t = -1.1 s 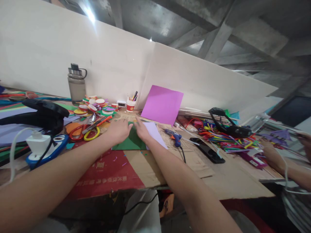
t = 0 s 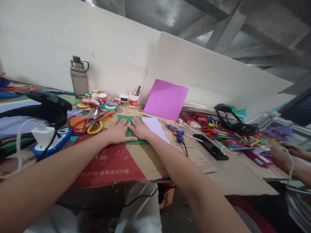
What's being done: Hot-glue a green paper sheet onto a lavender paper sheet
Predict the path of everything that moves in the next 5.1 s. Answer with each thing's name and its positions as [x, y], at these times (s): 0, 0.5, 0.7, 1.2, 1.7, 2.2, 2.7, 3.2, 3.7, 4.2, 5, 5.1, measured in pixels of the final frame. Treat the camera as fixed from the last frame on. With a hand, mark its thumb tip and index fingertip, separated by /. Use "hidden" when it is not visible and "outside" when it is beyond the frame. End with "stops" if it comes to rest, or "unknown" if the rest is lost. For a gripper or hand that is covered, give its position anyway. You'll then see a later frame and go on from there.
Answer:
left hand: [137, 139]/[130, 124] [134, 131]/[129, 125] [135, 130]/[127, 124] [136, 140]/[130, 124] [134, 142]/[130, 124] [133, 141]/[129, 124] [133, 141]/[129, 124] [130, 128]/[125, 120] [131, 130]/[125, 122] [131, 132]/[125, 122] [125, 123]/[124, 121] [124, 121]/[123, 121]
right hand: [129, 125]/[132, 119] [134, 120]/[138, 113] [130, 127]/[133, 120] [131, 124]/[134, 119] [124, 125]/[125, 118] [125, 125]/[128, 118] [128, 127]/[132, 121] [125, 130]/[127, 122] [126, 128]/[131, 121] [133, 121]/[140, 114] [127, 149]/[124, 121] [127, 150]/[124, 121]

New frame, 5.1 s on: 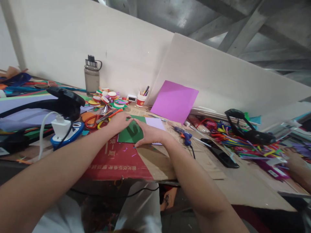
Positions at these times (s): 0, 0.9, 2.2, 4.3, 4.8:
green paper sheet: [132, 129] [137, 123] stops
blue hot glue gun: [185, 135] [185, 135] [188, 127] [156, 126] [163, 126]
left hand: [133, 119]/[131, 119] [134, 131]/[134, 129] [135, 127]/[132, 128] stops
right hand: [135, 147]/[133, 119] [140, 126]/[143, 130] [183, 129]/[185, 130] [159, 132]/[159, 129] [168, 133]/[166, 128]

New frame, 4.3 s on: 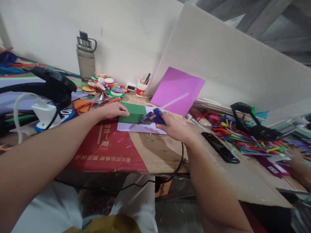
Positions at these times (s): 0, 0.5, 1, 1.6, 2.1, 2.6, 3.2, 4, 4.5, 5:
blue hot glue gun: [155, 117] [163, 117] [156, 118] [139, 120] [135, 120] [138, 119] [161, 118] [149, 119] [161, 118] [152, 120]
right hand: [157, 124]/[157, 120] [166, 125]/[165, 119] [159, 125]/[157, 120] [144, 127]/[142, 121] [140, 128]/[138, 122] [141, 126]/[141, 120] [164, 124]/[165, 123] [153, 125]/[152, 121] [165, 124]/[166, 122] [155, 126]/[156, 123]

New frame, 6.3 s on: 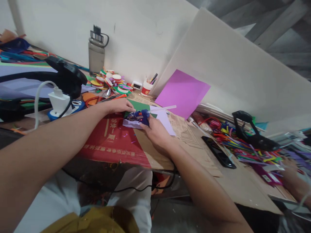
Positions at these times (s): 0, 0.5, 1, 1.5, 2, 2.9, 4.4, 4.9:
blue hot glue gun: [140, 116] [153, 118] [167, 118] [169, 118] [166, 118] [169, 119] [171, 117] [191, 116]
right hand: [142, 123]/[142, 119] [154, 124]/[154, 119] [169, 123]/[169, 121] [171, 124]/[172, 122] [170, 124]/[169, 121] [171, 125]/[171, 122] [173, 125]/[172, 126] [187, 119]/[189, 124]

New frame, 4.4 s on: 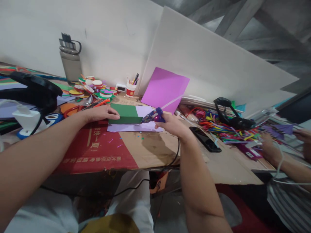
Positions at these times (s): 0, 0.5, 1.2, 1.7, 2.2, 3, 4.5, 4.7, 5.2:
blue hot glue gun: [155, 116] [173, 112] [172, 119] [171, 123] stops
left hand: [120, 118]/[120, 119] [121, 120]/[120, 123] [121, 128]/[127, 119] [125, 131]/[125, 117] [126, 132]/[126, 117] [126, 125]/[125, 114] [125, 124]/[129, 116] [123, 124]/[128, 117] [123, 125]/[126, 116]
right hand: [157, 123]/[157, 124] [170, 114]/[173, 119] [156, 113]/[158, 113] [114, 114]/[116, 104] [115, 118]/[118, 107] [124, 115]/[129, 109] [116, 112]/[121, 104] [115, 113]/[120, 105] [115, 116]/[118, 107]

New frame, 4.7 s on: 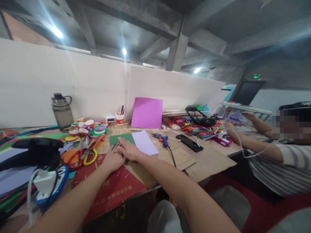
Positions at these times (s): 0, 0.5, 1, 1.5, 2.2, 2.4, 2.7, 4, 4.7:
left hand: [125, 154]/[127, 146] [125, 155]/[125, 146] [127, 155]/[123, 144] [127, 157]/[123, 146] [127, 149]/[125, 150] [129, 156]/[126, 152] [128, 159]/[126, 154] stops
right hand: [117, 147]/[118, 138] [118, 150]/[117, 140] [124, 151]/[123, 141] [127, 150]/[127, 141] [133, 159]/[129, 152] [133, 157]/[130, 152] [134, 159]/[130, 151] [133, 157]/[130, 151] [140, 151]/[135, 145]

